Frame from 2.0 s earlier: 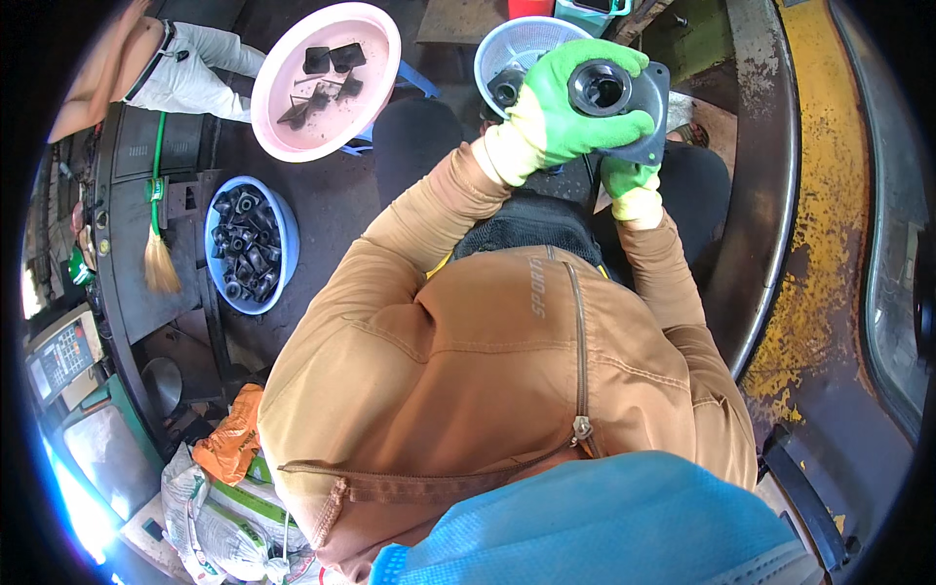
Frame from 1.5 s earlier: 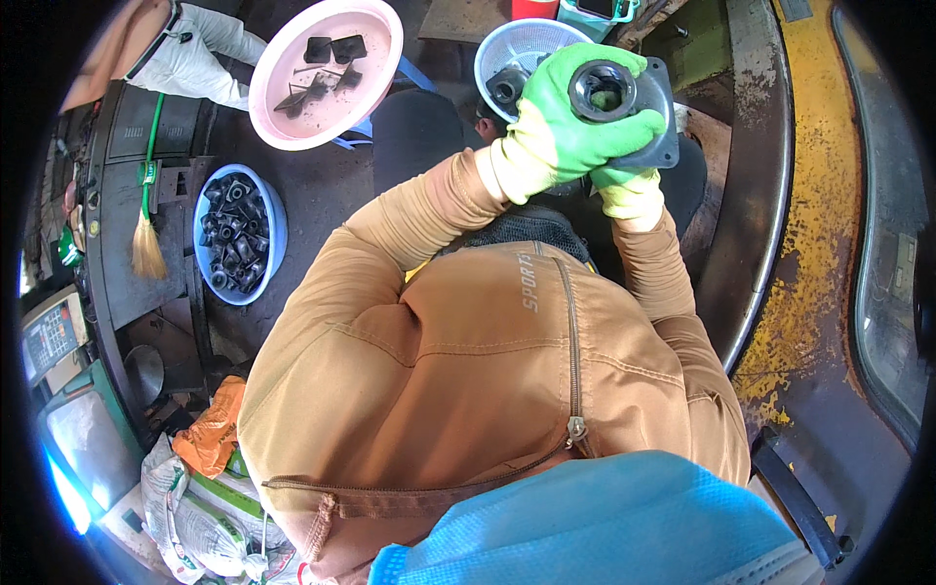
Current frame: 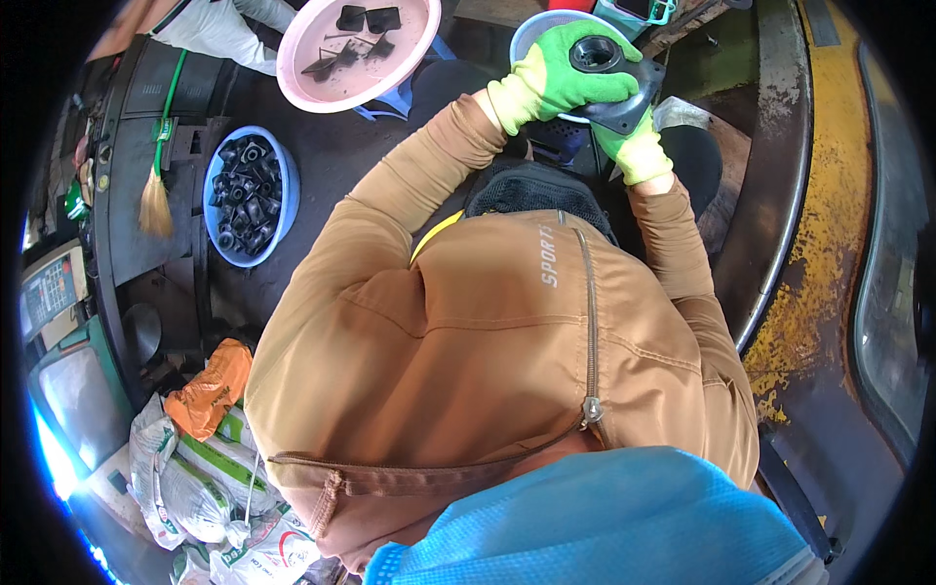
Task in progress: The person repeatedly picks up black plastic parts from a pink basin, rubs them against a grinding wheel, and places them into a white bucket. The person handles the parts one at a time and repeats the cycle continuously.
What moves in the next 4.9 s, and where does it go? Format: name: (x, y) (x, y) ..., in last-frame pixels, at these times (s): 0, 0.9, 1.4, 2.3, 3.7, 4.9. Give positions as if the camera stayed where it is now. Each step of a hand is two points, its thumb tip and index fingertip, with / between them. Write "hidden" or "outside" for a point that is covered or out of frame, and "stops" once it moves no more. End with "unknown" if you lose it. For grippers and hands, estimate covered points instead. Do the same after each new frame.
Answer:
black plastic horn with square flange: (610, 76) (639, 105) (615, 130) (600, 25) (828, 137) (715, 126)
left hand: (631, 91)/(632, 62) (659, 136)/(655, 79) (613, 153)/(648, 121) (612, 71)/(624, 48) (851, 141)/(858, 120) (770, 76)/(779, 116)
right hand: (570, 96)/(576, 61) (589, 100)/(611, 65) (575, 169)/(575, 105) (818, 514)/(810, 524) unknown

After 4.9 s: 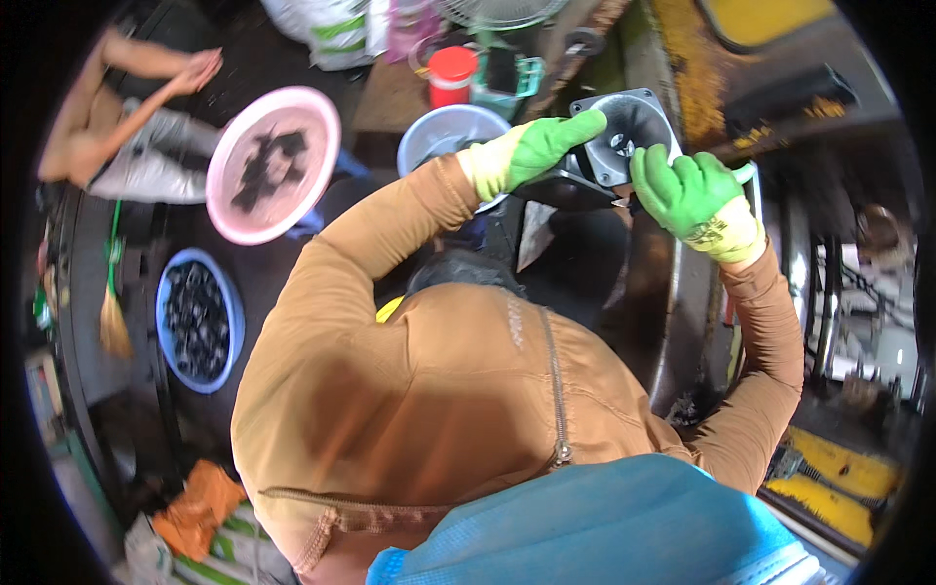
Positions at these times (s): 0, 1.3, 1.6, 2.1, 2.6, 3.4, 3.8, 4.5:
black plastic horn with square flange: (559, 187) (331, 180) (449, 173) (470, 118) (428, 189) (423, 203) stops
black plastic horn with square flange: (623, 137) (299, 196) stops
yellow sliding machine door with window: (768, 51) (741, 66) (783, 133) (762, 158) (774, 157) (789, 158) stops
small green-handled trimming knife: (743, 173) hidden (779, 201) (806, 243) (791, 277) (799, 289) stops
left hand: (594, 118)/(624, 147) (330, 163)/(345, 146) (470, 192)/(470, 158) (493, 141)/(493, 112) (448, 191)/(453, 180) (436, 214)/(438, 204) stops
right hand: (666, 186)/(643, 156) (814, 196)/(817, 193) (846, 222)/(825, 198) (844, 246)/(842, 234) (837, 294)/(847, 272) (842, 335)/(858, 310) stops

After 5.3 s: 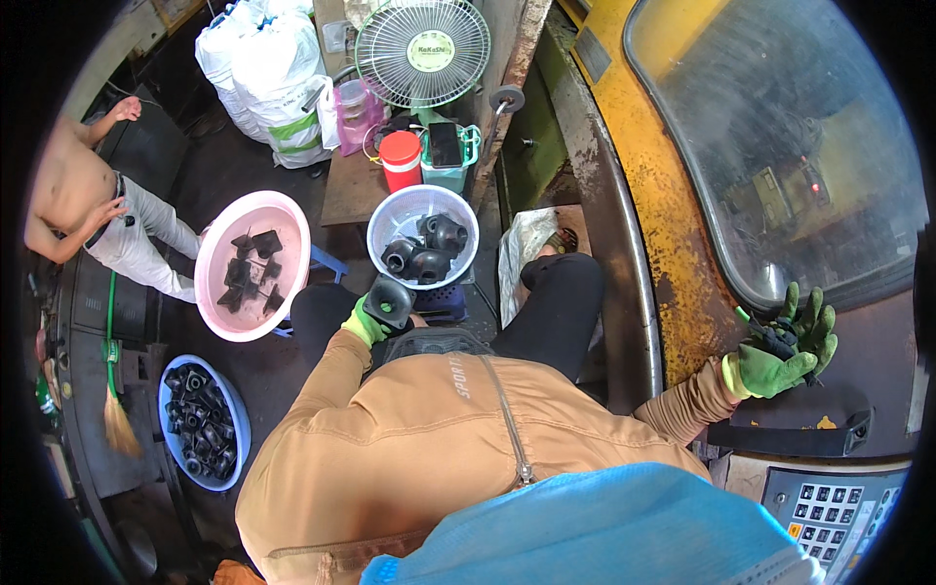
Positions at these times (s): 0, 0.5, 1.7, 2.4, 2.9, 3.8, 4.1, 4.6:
black plastic horn with square flange: (388, 301) (378, 277) (435, 238) (449, 265) (440, 242) (450, 248) (452, 251) (422, 282)
left hand: (404, 311)/(405, 300) (401, 273)/(400, 263) (449, 229)/(429, 203) (464, 284)/(458, 234) (466, 248)/(434, 207) (456, 278)/(453, 216) (475, 271)/(450, 223) (427, 308)/(443, 263)
right hand: (811, 361)/(832, 332) (814, 369)/(833, 336) (440, 258)/(438, 229) (429, 282)/(418, 239) (421, 264)/(426, 219) (419, 287)/(419, 225) (432, 272)/(432, 226) (409, 301)/(390, 253)

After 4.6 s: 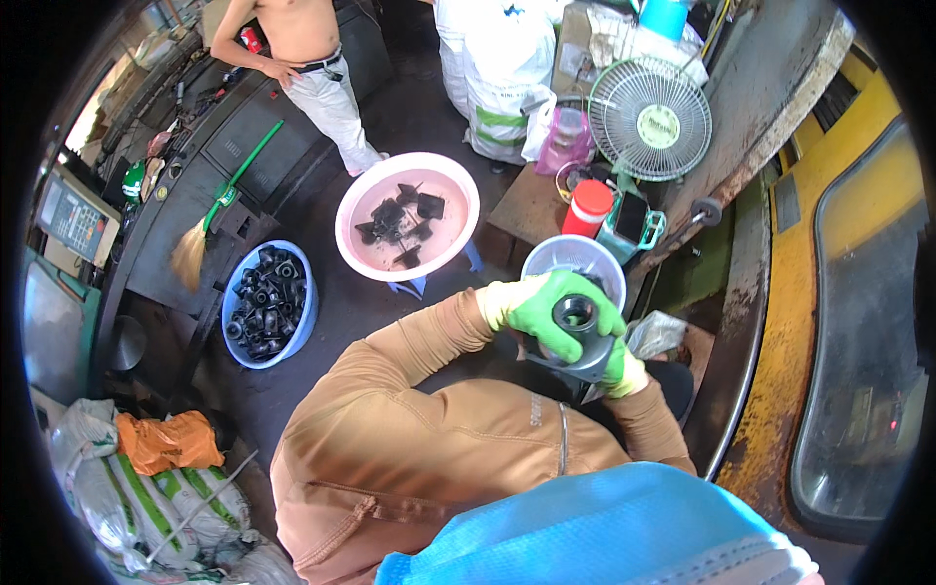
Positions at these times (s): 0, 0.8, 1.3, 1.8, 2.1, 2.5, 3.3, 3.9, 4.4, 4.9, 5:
black plastic horn with square flange: (576, 331) (620, 287) (600, 324) (559, 223) (586, 259) (599, 273) (601, 272) (587, 272) (588, 289) (591, 280) (592, 277)
small green-handled trimming knife: hidden hidden hidden (625, 287) (620, 306) (597, 332) (602, 329) (624, 274) (604, 286) (601, 281) (600, 278)
left hand: (573, 354)/(603, 326) (636, 302)/(634, 263) (603, 348)/(626, 318) (585, 246)/(591, 219) (596, 265)/(592, 225) (607, 288)/(607, 241) (610, 286)/(621, 246) (586, 297)/(597, 263) (582, 307)/(591, 280) (584, 295)/(599, 271) (585, 290)/(600, 268)
right hand: (554, 339)/(559, 290) (602, 281)/(607, 260) (580, 339)/(576, 302) (631, 270)/(623, 267) (631, 274)/(623, 265) (626, 277)/(610, 265) (628, 278)/(615, 264) (627, 283)/(619, 270) (608, 303)/(609, 288) (604, 295)/(607, 279) (601, 292)/(604, 277)

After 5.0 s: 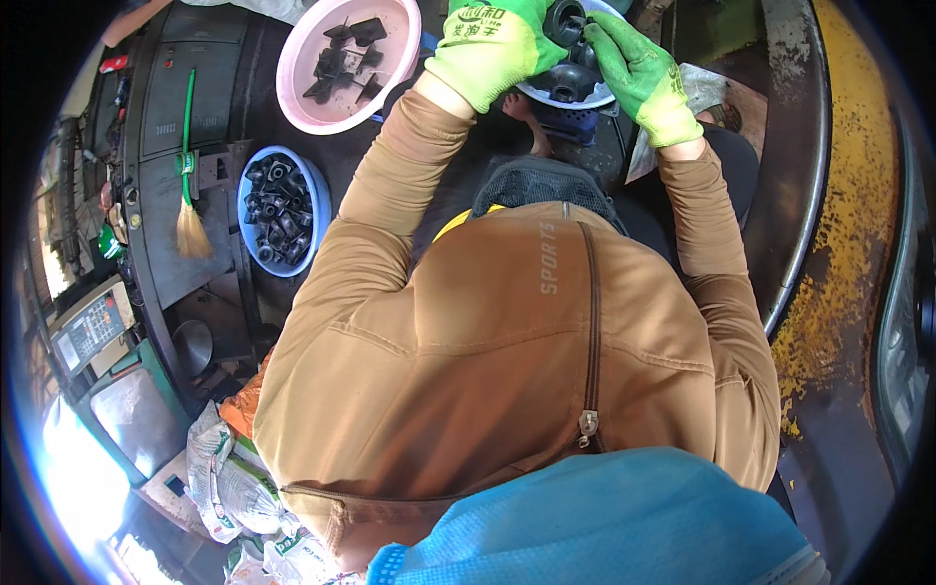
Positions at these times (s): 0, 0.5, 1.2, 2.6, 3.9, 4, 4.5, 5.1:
black plastic horn with square flange: (565, 22) outside (347, 43) hidden hidden hidden hidden hidden
small green-handled trimming knife: (585, 23) (594, 43) (602, 64) (688, 50) hidden hidden hidden hidden
left hand: (562, 42)/(569, 6) (548, 9)/outside (374, 43)/(332, 29) (348, 77)/(360, 59) (649, 82)/(619, 25) (655, 78)/(623, 25) (636, 76)/(634, 35) (623, 84)/(643, 19)
right hand: (593, 41)/(591, 22) (564, 34)/(548, 42) (600, 20)/(584, 32) (690, 21)/(675, 15) (580, 72)/(602, 31) (579, 68)/(603, 25) (578, 92)/(583, 37) (580, 66)/(601, 8)

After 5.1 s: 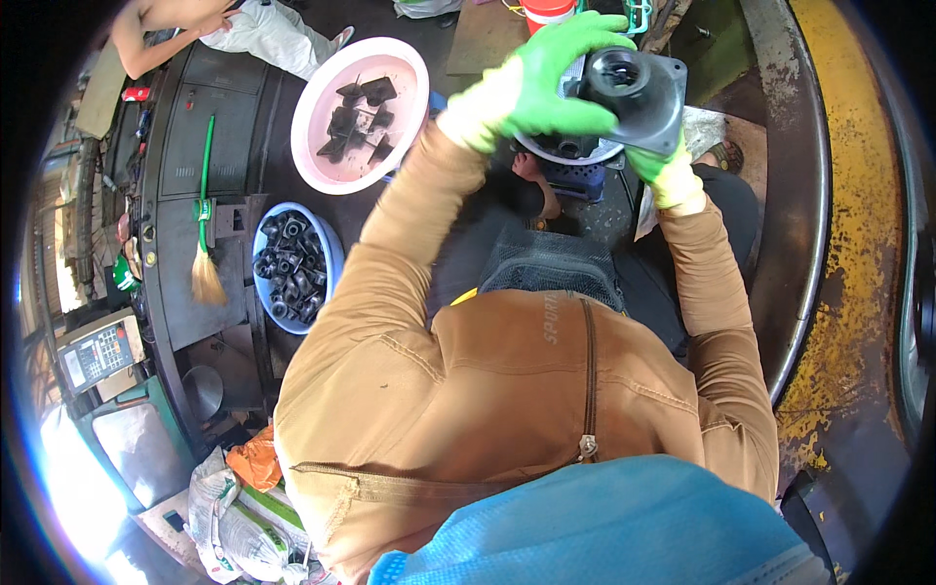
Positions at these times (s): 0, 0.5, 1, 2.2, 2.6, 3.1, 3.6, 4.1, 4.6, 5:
black plastic horn with square flange: (632, 94) (626, 113) (603, 138) (598, 151) (602, 102) (615, 111) (572, 195) (611, 97) (596, 139) (549, 107)
left hand: (628, 137)/(641, 67) (648, 139)/(638, 81) (611, 170)/(632, 127) (610, 195)/(629, 139) (597, 152)/(627, 87) (642, 131)/(621, 71) (555, 236)/(616, 193) (643, 121)/(611, 66) (613, 174)/(625, 122) (586, 143)/(598, 102)
right hand: (586, 123)/(601, 61) (580, 140)/(586, 82) (582, 172)/(566, 117) (577, 194)/(561, 128) (566, 154)/(560, 93) (574, 126)/(580, 84) (566, 186)/(545, 143) (604, 86)/(599, 48) (578, 184)/(561, 123) (599, 134)/(553, 160)

